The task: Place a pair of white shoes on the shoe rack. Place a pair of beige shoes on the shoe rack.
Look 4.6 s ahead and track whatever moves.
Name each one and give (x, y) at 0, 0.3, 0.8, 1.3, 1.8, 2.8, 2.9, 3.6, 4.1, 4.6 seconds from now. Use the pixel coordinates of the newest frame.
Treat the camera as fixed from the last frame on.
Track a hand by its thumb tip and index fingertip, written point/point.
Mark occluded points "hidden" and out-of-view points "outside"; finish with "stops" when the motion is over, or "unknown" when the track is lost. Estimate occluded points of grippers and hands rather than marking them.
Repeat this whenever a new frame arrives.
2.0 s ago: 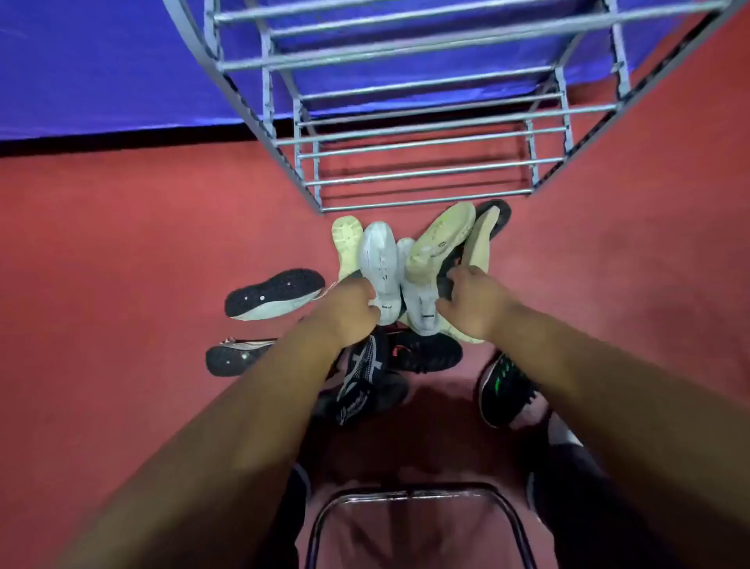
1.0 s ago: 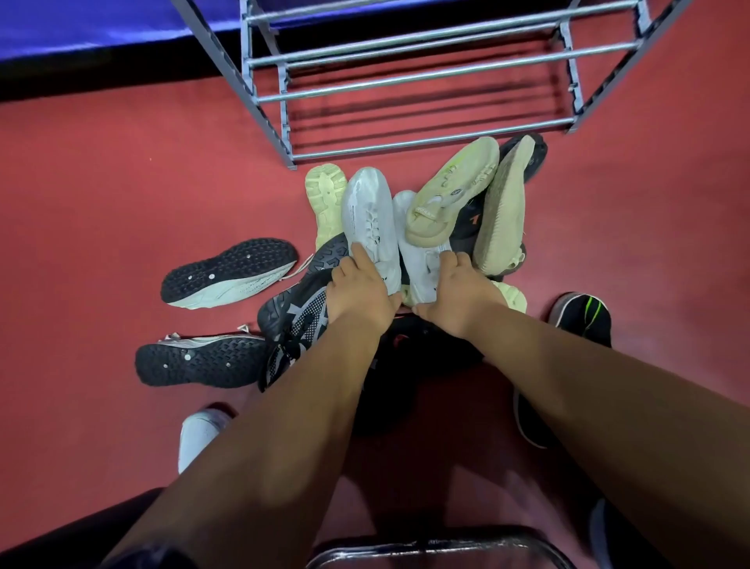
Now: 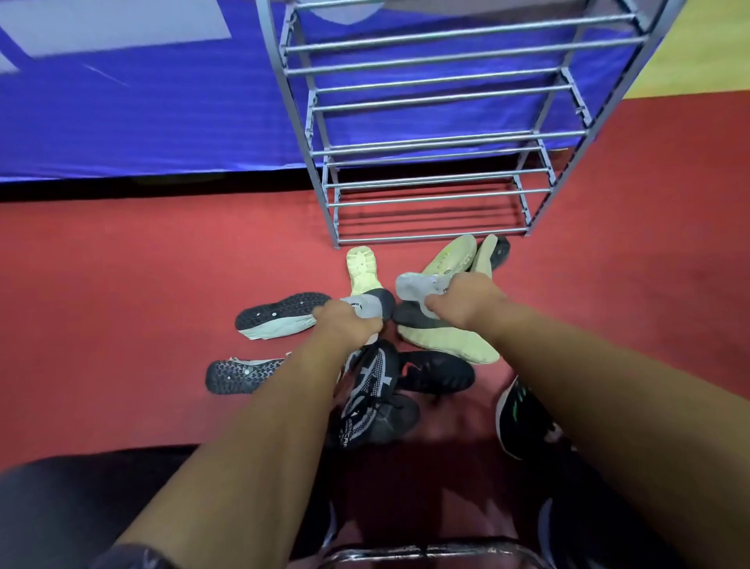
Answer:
white shoe: (362, 309) (359, 258) (365, 212) (361, 203) (360, 208) stops
white shoe: (422, 289) (414, 260) (405, 215) (393, 202) (392, 209) stops
beige shoe with round logo: (451, 258) (451, 258) (451, 258) (451, 258) (451, 258) (443, 264) (445, 265) (443, 282) (445, 285) (429, 275)
beige shoe: (484, 256) (484, 256) (484, 256) (484, 256) (484, 256) (484, 256) (484, 256) (484, 256) (479, 272) (468, 270)
cream sneaker with pink accents: (362, 269) (362, 269) (362, 269) (362, 269) (362, 269) (379, 270) (385, 268) (391, 289) stops
left hand: (375, 319)/(339, 312) (371, 275)/(340, 276) (376, 228)/(350, 219) (372, 226)/(347, 219) (364, 240)/(353, 229) (382, 290)/(371, 286) (382, 290)/(375, 281) (399, 323)/(376, 313) (445, 316)/(438, 290) (424, 314)/(417, 304)
right hand: (434, 299)/(451, 309) (422, 267)/(438, 269) (410, 229)/(424, 219) (391, 227)/(403, 217) (393, 236)/(404, 223) (429, 293)/(438, 295) (435, 294)/(445, 296) (436, 307)/(454, 307) (472, 285)/(479, 300) (459, 297)/(475, 292)

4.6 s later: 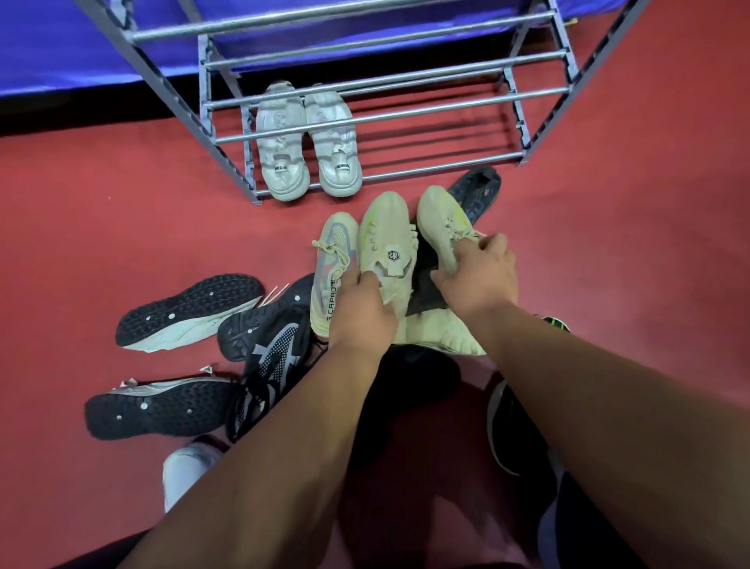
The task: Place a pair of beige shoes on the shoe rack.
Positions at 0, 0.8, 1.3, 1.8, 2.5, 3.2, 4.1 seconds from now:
beige shoe with round logo: (388, 249) (389, 246) (400, 194) (393, 117) (383, 121) stops
beige shoe: (446, 230) (442, 244) (455, 192) (444, 121) (424, 116) (433, 105) (431, 113)
cream sneaker with pink accents: (334, 272) (334, 272) (334, 272) (334, 272) (334, 272) (334, 272) (348, 282)
left hand: (386, 304)/(375, 288) (415, 296)/(377, 268) (429, 243)/(397, 217) (425, 163)/(392, 149) (375, 171)/(383, 132) (373, 172)/(372, 136) (353, 231)/(348, 216)
right hand: (436, 274)/(458, 264) (433, 311)/(460, 261) (452, 247)/(485, 208) (441, 168)/(456, 148) (420, 157)/(441, 134) (432, 159)/(443, 132) (454, 228)/(449, 208)

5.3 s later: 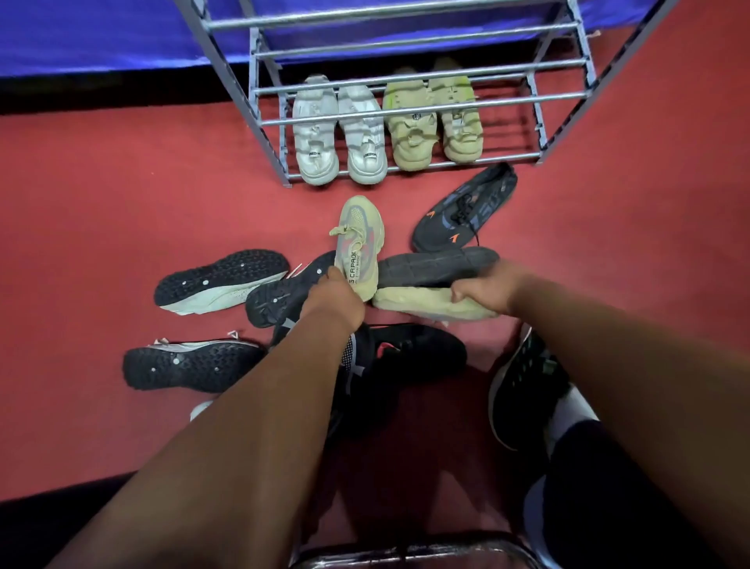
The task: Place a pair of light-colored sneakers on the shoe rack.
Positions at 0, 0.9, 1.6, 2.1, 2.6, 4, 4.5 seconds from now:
cream sneaker with pink accents: (357, 246) (365, 246) (410, 268) (360, 263) (359, 246) (97, 207) outside
cream sneaker with pink accents: (434, 303) (435, 306) (482, 236) (396, 241) (397, 253) (487, 111) outside
left hand: (350, 298)/(338, 284) (376, 296)/(347, 265) (411, 323)/(406, 292) (323, 267)/(331, 275) (402, 277)/(343, 273) (257, 243)/(220, 256) (305, 102)/(253, 87)
right hand: (451, 296)/(467, 297) (488, 320)/(472, 278) (476, 273)/(508, 266) (379, 266)/(397, 278) (393, 317)/(424, 254) (441, 270)/(470, 148) (381, 130)/(404, 48)

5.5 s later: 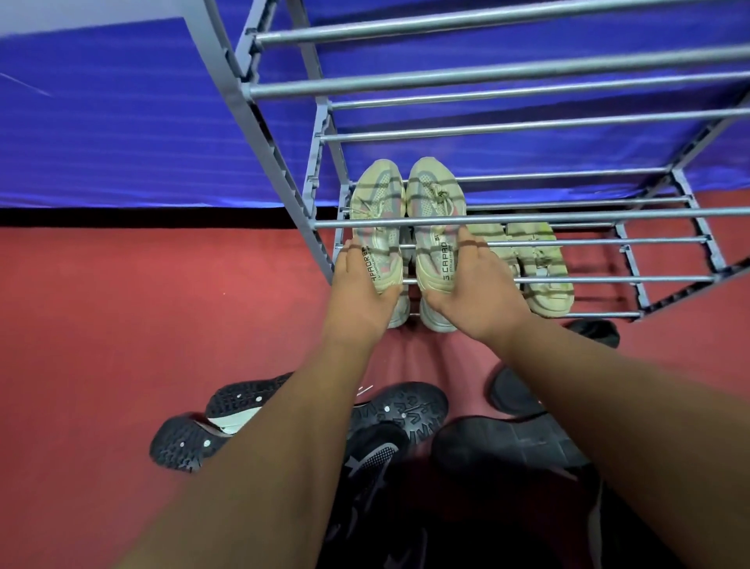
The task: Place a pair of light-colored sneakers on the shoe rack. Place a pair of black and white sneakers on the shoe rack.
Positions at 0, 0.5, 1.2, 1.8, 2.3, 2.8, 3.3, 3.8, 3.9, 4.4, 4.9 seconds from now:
black and white sneaker: (368, 469) (368, 469) (368, 469) (356, 471) (365, 461) (369, 465) (370, 458) (358, 400) (364, 404) (369, 409) (399, 418)
black and white sneaker: (398, 567) (398, 567) (398, 567) (408, 544) (419, 480) (426, 473) (425, 477) (431, 415) (438, 411) (446, 411) (476, 431)
left hand: (395, 287)/(361, 246) (393, 293)/(365, 253) (385, 532)/(356, 510) (400, 566)/(379, 544) (353, 522)/(316, 491) (349, 559)/(322, 471) (350, 551)/(322, 464) (373, 492)/(336, 449) (382, 488)/(342, 444) (392, 492)/(330, 431) (424, 512)/(399, 491)
right hand: (422, 291)/(466, 231) (424, 299)/(471, 233) (457, 521)/(467, 498) (443, 510)/(439, 501) (417, 492)/(455, 493) (367, 498)/(445, 492) (374, 497)/(477, 489) (404, 469)/(457, 433) (419, 460)/(471, 418) (431, 480)/(482, 426) (486, 501)/(517, 444)

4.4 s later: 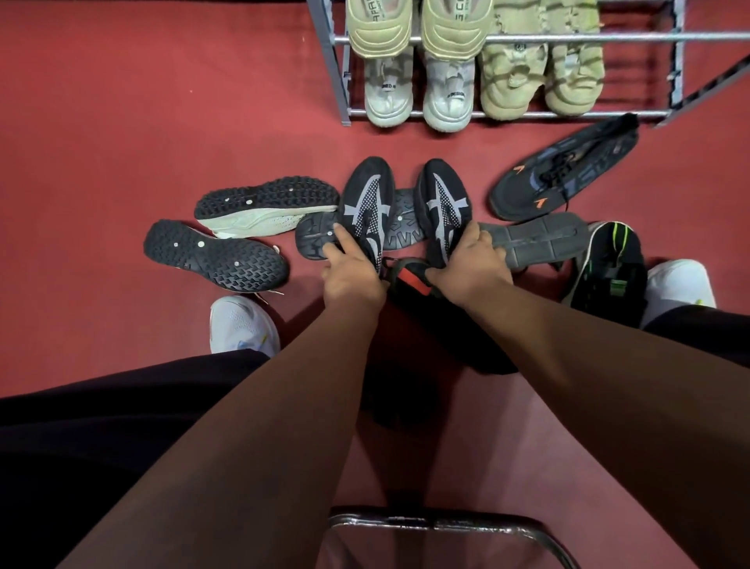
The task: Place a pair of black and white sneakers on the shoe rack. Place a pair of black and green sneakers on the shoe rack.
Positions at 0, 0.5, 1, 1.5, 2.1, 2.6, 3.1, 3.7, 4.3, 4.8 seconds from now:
black and white sneaker: (366, 215) (400, 207) (541, 121) outside outside outside outside outside stops
black and white sneaker: (444, 211) (477, 208) (682, 100) outside outside outside outside (650, 2) stops
black and green sneaker: (393, 223) (393, 223) (393, 223) (393, 223) (393, 223) (393, 223) (393, 223) (393, 223) (377, 218) (381, 218)
left hand: (387, 282)/(326, 227) (421, 275)/(396, 265) (540, 232)/(498, 208) (625, 15)/(545, 4) (584, 14)/outside (578, 35)/outside (570, 50)/outside (415, 196)/(412, 201) (344, 256)/(331, 219) (350, 241)/(346, 213)
right hand: (425, 269)/(479, 224) (481, 265)/(517, 221) (654, 204)/(714, 146) (676, 14)/outside outside (622, 9)/outside (616, 23)/outside (541, 181)/(557, 166) (434, 238)/(452, 215) (427, 229)/(442, 202)

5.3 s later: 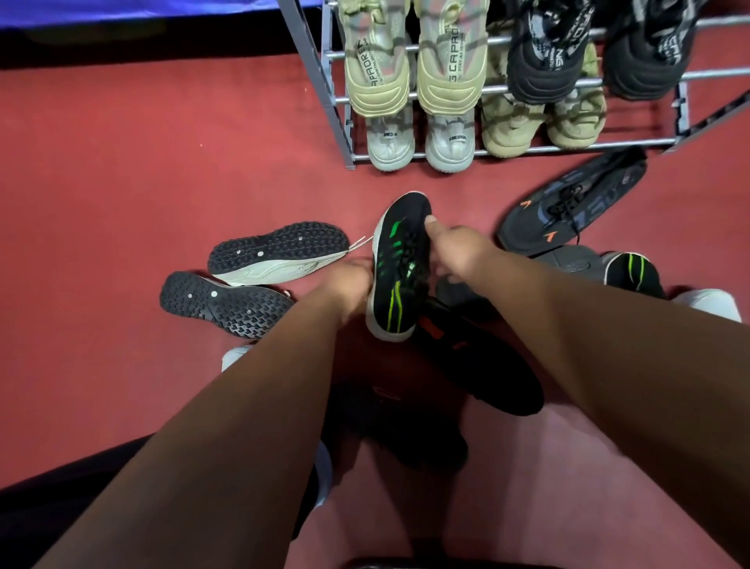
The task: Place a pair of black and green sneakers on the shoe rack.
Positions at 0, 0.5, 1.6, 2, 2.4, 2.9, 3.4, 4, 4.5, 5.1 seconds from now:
black and green sneaker: (400, 266) (393, 265) (394, 264) (396, 248) (396, 250) (401, 250) (397, 253) (400, 260) (408, 273) (406, 265)
black and green sneaker: (633, 276) (633, 276) (633, 276) (633, 276) (628, 336) (623, 338) (621, 336) (639, 241) (467, 261) (458, 256)
off-white sneaker with black sole: (227, 305) (215, 304) (336, 294) (332, 302) stops
left hand: (379, 283)/(390, 283) (286, 315)/(282, 289) (344, 321)/(315, 286) (394, 283)/(379, 258) (403, 322)/(376, 292) (404, 311)/(390, 289) (397, 313)/(387, 289) (388, 305)/(391, 292) (421, 313)/(374, 293) (443, 326)/(396, 304)
right hand: (424, 212)/(432, 248) (408, 268)/(417, 283) (450, 264)/(446, 271) (549, 295)/(555, 296) (599, 353)/(621, 347) (593, 290)/(617, 287) (604, 275)/(621, 270) (632, 208)/(635, 239) (477, 329)/(484, 298) (461, 321)/(492, 267)

